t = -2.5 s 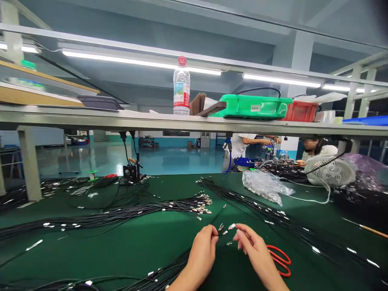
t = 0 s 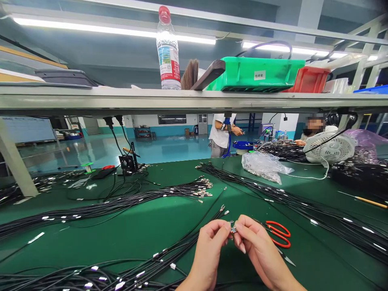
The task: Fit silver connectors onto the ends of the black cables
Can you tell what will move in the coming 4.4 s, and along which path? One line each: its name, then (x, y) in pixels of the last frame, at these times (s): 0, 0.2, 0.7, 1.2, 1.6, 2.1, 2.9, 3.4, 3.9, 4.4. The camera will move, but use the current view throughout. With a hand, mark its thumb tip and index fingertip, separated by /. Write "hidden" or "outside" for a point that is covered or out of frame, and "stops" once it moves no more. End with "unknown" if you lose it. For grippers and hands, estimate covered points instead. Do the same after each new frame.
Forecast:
left hand: (232, 225)/(233, 238) (234, 226)/(233, 237) (230, 225)/(233, 240) (230, 226)/(233, 243) (235, 231)/(238, 243) (239, 233)/(240, 239) (241, 235)/(244, 248) (241, 234)/(242, 251) (244, 236)/(246, 246) (244, 237)/(246, 244)
right hand: (237, 224)/(242, 239) (236, 224)/(242, 239) (234, 224)/(240, 239) (236, 223)/(242, 238) (239, 221)/(243, 235) (239, 222)/(242, 233) (241, 218)/(248, 237) (240, 216)/(247, 234) (238, 218)/(243, 237) (238, 219)/(245, 239)

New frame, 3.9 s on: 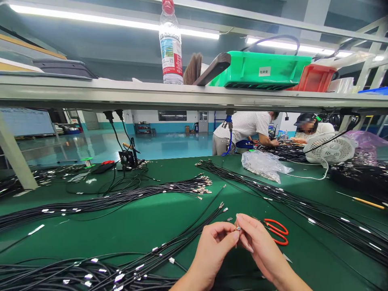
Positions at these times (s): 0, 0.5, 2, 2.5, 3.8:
black cable with silver connector: (237, 230) (237, 231) (237, 231) (237, 231) (232, 223)
left hand: (243, 232)/(245, 243) (243, 234)/(244, 240) (238, 229)/(240, 244) (237, 230)/(238, 245) (234, 223)/(233, 238)
right hand: (237, 215)/(242, 234) (237, 216)/(244, 235) (237, 215)/(244, 236) (241, 217)/(243, 235) (234, 221)/(232, 225)

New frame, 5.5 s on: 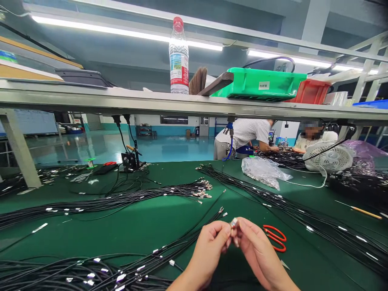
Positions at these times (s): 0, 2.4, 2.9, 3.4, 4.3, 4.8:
black cable with silver connector: (233, 224) (158, 189) hidden hidden hidden hidden
left hand: (233, 226)/(235, 240) (158, 185)/(159, 183) unknown

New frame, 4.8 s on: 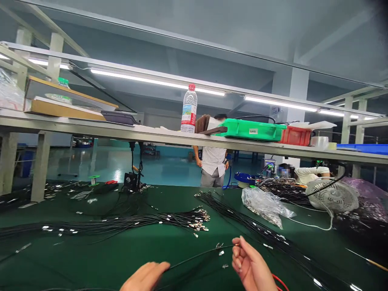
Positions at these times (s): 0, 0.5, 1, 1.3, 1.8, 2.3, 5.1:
black cable with silver connector: (203, 254) outside (214, 289) outside outside (215, 290) (208, 200)
right hand: (240, 238)/(235, 242) outside/(207, 281) (220, 277)/outside (221, 279)/outside (221, 279)/outside (220, 277)/outside unknown

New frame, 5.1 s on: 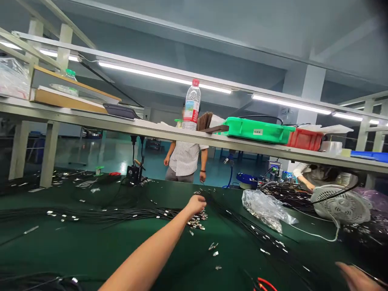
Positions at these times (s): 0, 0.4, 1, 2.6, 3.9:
black cable with silver connector: hidden hidden hidden (214, 253) (217, 264)
left hand: (205, 192)/(205, 192) (160, 281)/(165, 267) outside unknown

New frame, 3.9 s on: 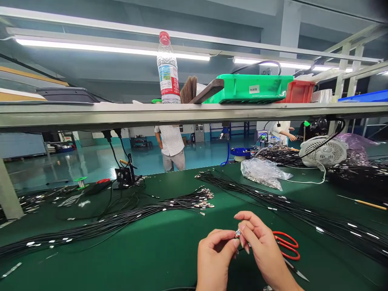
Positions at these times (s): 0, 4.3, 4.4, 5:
black cable with silver connector: hidden (233, 238) (233, 238) (236, 228)
left hand: (240, 241)/(241, 238) (200, 248)/(202, 249) (204, 260)/(206, 259) (227, 236)/(232, 240)

